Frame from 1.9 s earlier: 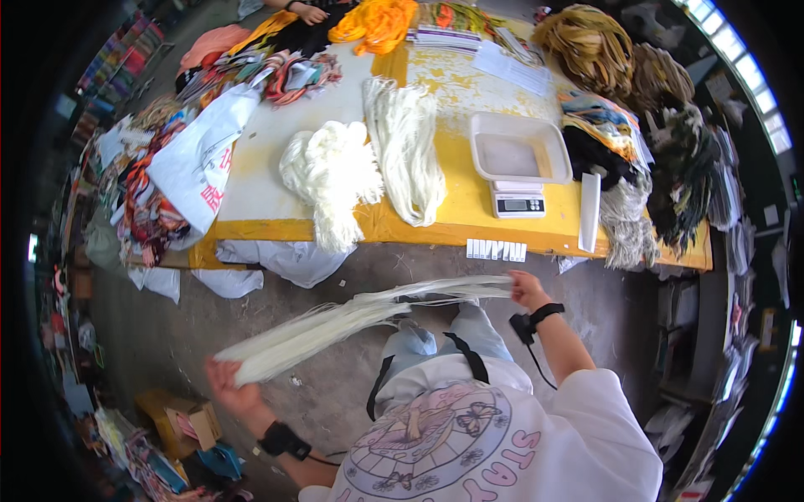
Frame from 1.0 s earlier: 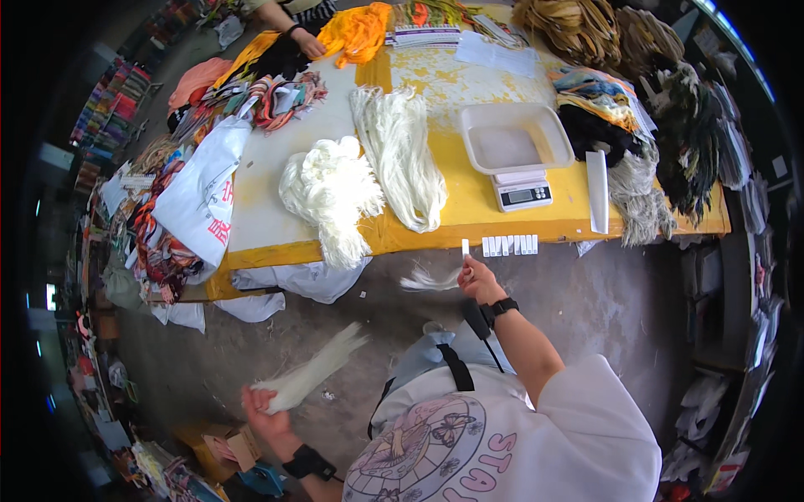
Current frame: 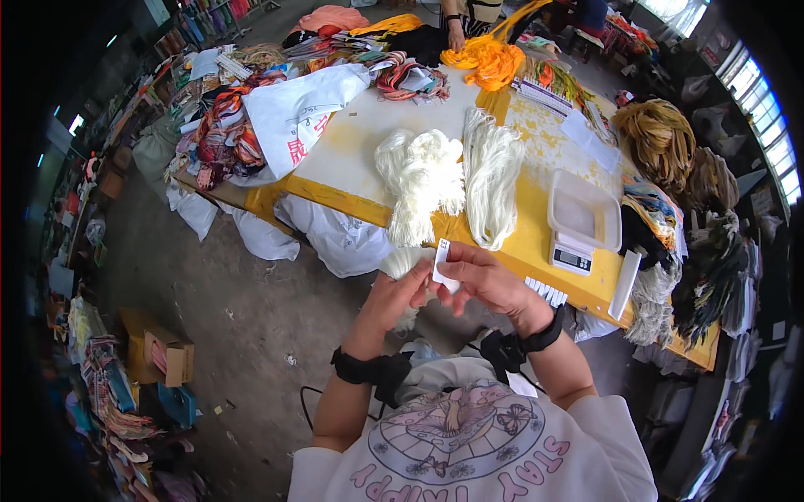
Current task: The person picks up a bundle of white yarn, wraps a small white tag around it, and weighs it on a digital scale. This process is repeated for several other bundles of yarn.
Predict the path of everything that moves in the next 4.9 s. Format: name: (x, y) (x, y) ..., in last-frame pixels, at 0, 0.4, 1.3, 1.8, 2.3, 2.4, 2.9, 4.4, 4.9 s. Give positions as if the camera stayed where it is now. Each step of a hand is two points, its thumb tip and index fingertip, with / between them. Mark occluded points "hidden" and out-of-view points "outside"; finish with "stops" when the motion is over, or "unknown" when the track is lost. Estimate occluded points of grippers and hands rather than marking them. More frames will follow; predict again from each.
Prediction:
large white yarn hank: (401, 264) (401, 266) (390, 254) (378, 293) (395, 274) (398, 272) (395, 275) (388, 368) (360, 422)
small white yarn bundle: (446, 282) (451, 272) (431, 269) (482, 132) (474, 168) (474, 168) (474, 168) hidden hidden
small white yarn bundle: hidden hidden hidden hidden hidden hidden (427, 259) hidden (700, 144)
small white tag: (441, 259) (439, 257) (427, 254) (514, 79) hidden hidden hidden hidden hidden
left hand: (420, 257)/(432, 264) (432, 272)/(429, 278) (422, 258)/(420, 261) (359, 271)/(375, 273) (388, 256)/(414, 251) (393, 256)/(416, 251) (404, 262)/(410, 255) (360, 396)/(358, 402) (355, 384)/(361, 387)
right hand: (448, 261)/(437, 265) (447, 280)/(453, 263) (438, 256)/(438, 249) (517, 82)/(519, 84) (412, 280)/(407, 277) (411, 277)/(406, 276) (425, 270)/(420, 269) unknown

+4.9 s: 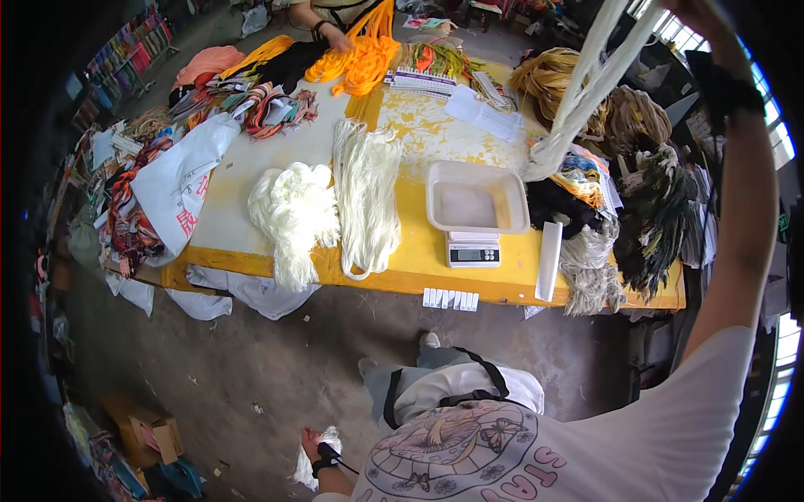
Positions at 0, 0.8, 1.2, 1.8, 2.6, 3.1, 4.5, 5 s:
large white yarn hank: (318, 459) (350, 341) (344, 337) (362, 321) (297, 325) (283, 327) (297, 332) (316, 413)
small white yarn bundle: (590, 85) (481, 216) (485, 217) (482, 217) (336, 296) (328, 297) (340, 274) (454, 171)
left hand: (302, 425)/(308, 427) (291, 354)/(303, 345) (280, 341)/(287, 324) (287, 329)/(298, 314) (313, 314)/(322, 302) (304, 313)/(306, 306) (270, 338)/(278, 350) (297, 440)/(303, 437)

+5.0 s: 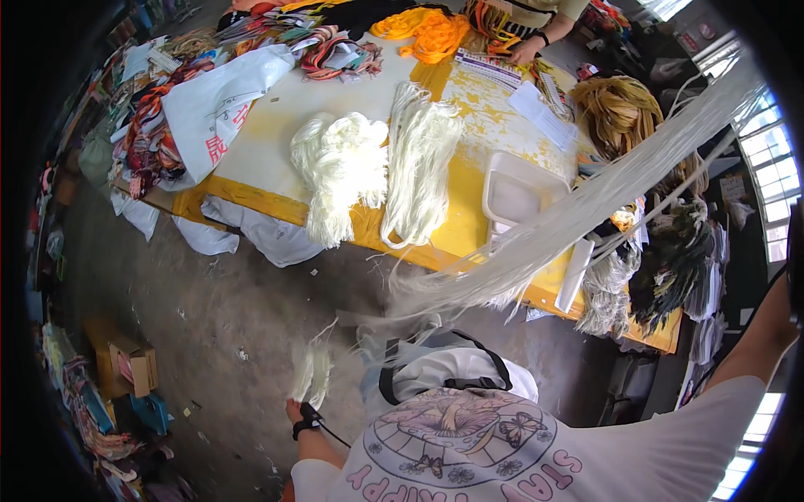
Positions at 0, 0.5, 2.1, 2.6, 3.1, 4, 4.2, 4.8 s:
large white yarn hank: (312, 373) (323, 410) (378, 320) (372, 305) (324, 302) (313, 311) (310, 313) (317, 324)
small white yarn bundle: (560, 179) (649, 136) (522, 212) (513, 196) (374, 283) (357, 300) (361, 301) (366, 299)
left hand: (287, 398)/(293, 395) (281, 397)/(294, 400) (301, 332)/(316, 319) (352, 310)/(368, 317) (356, 292)/(361, 287) (339, 310)/(342, 306) (335, 308)/(342, 305) (325, 308)/(342, 312)

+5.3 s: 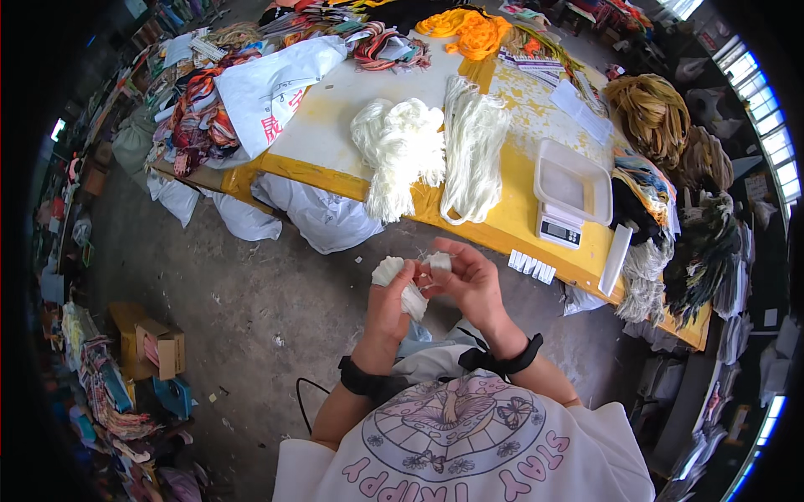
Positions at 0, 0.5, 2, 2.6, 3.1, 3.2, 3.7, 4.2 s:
large white yarn hank: (394, 279) (397, 282) (388, 271) (388, 275) (245, 298) (224, 303) (340, 266) (342, 273)
small white yarn bundle: (438, 262) (438, 271) (425, 254) (442, 252) (478, 276) (517, 286) (442, 245) (409, 281)
small white tag: (514, 259) (514, 259) (514, 259) (514, 259) (514, 259) (519, 257) (406, 243) (389, 231)
left hand: (409, 262)/(417, 264) (412, 268)/(420, 268) (405, 259)/(409, 259) (365, 264)/(382, 253) (142, 318)/(147, 313) (142, 306)/(146, 309) (378, 258)/(378, 251) (369, 242)/(382, 233)
right hand: (436, 271)/(437, 243) (438, 280)/(437, 251) (423, 265)/(429, 232) (463, 259)/(452, 239) (503, 268)/(503, 272) (507, 267)/(507, 272) (425, 254)/(427, 253) (401, 234)/(400, 237)

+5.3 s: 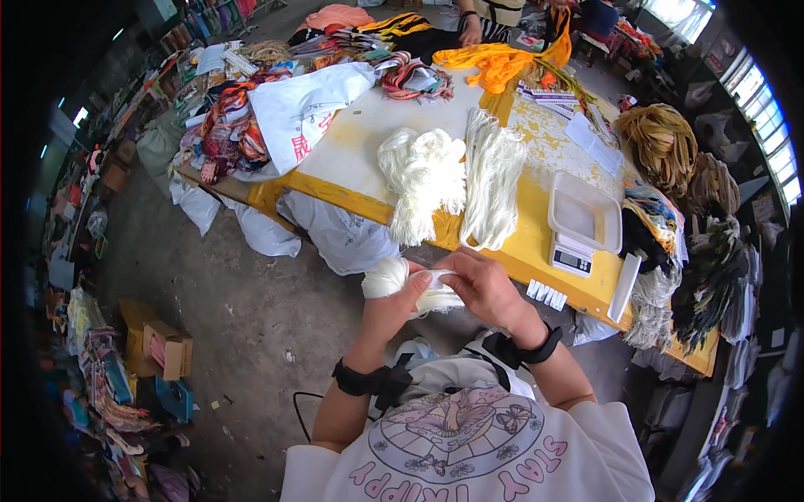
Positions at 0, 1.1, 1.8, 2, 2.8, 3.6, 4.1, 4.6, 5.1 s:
large white yarn hank: (386, 279) (375, 287) (368, 297) (382, 288) (396, 296) (413, 318) (374, 346) (324, 413) (434, 307)
small white yarn bundle: (438, 294) (423, 291) (479, 172) (479, 172) (479, 172) hidden hidden hidden hidden
small white yarn bundle: hidden hidden hidden hidden (432, 273) (462, 259) (546, 238) (587, 227) (609, 220)
small white tag: (437, 279) (406, 274) hidden hidden hidden hidden hidden hidden hidden
left hand: (426, 277)/(425, 276) (416, 285)/(419, 280) (398, 285)/(407, 270) (407, 286)/(414, 272) (404, 279)/(416, 274) (408, 309)/(412, 315) (341, 373)/(344, 376) (340, 361)/(350, 365) (371, 329)/(377, 320)
right hand: (449, 283)/(439, 270) (423, 278)/(427, 297) (427, 297)/(419, 285) (406, 302)/(396, 292) (431, 288)/(427, 284) (538, 200)/(523, 218) unknown

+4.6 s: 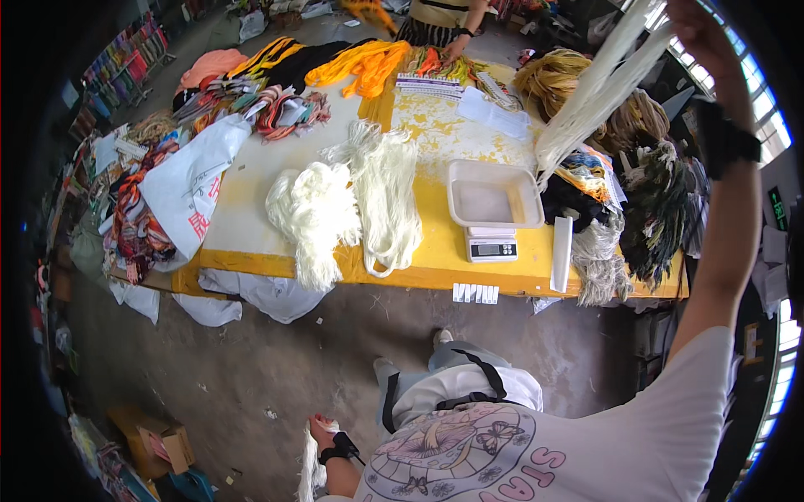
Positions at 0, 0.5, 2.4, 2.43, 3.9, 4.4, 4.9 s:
large white yarn hank: (313, 464) (362, 345) (402, 261) (402, 261) (355, 410) (355, 353) (338, 325)
small white yarn bundle: (488, 221) (520, 197) (474, 213) (474, 213) hidden (477, 315) (454, 317)
small white tag: (495, 295) (495, 295) (495, 295) (495, 295) (495, 295) (491, 295) (403, 325)
left hand: (307, 413)/(318, 413) (308, 389)/(312, 377) (402, 242)/(413, 229) (402, 242)/(413, 230) (319, 381)/(326, 385) (305, 369)/(313, 374) (364, 328)/(361, 323)

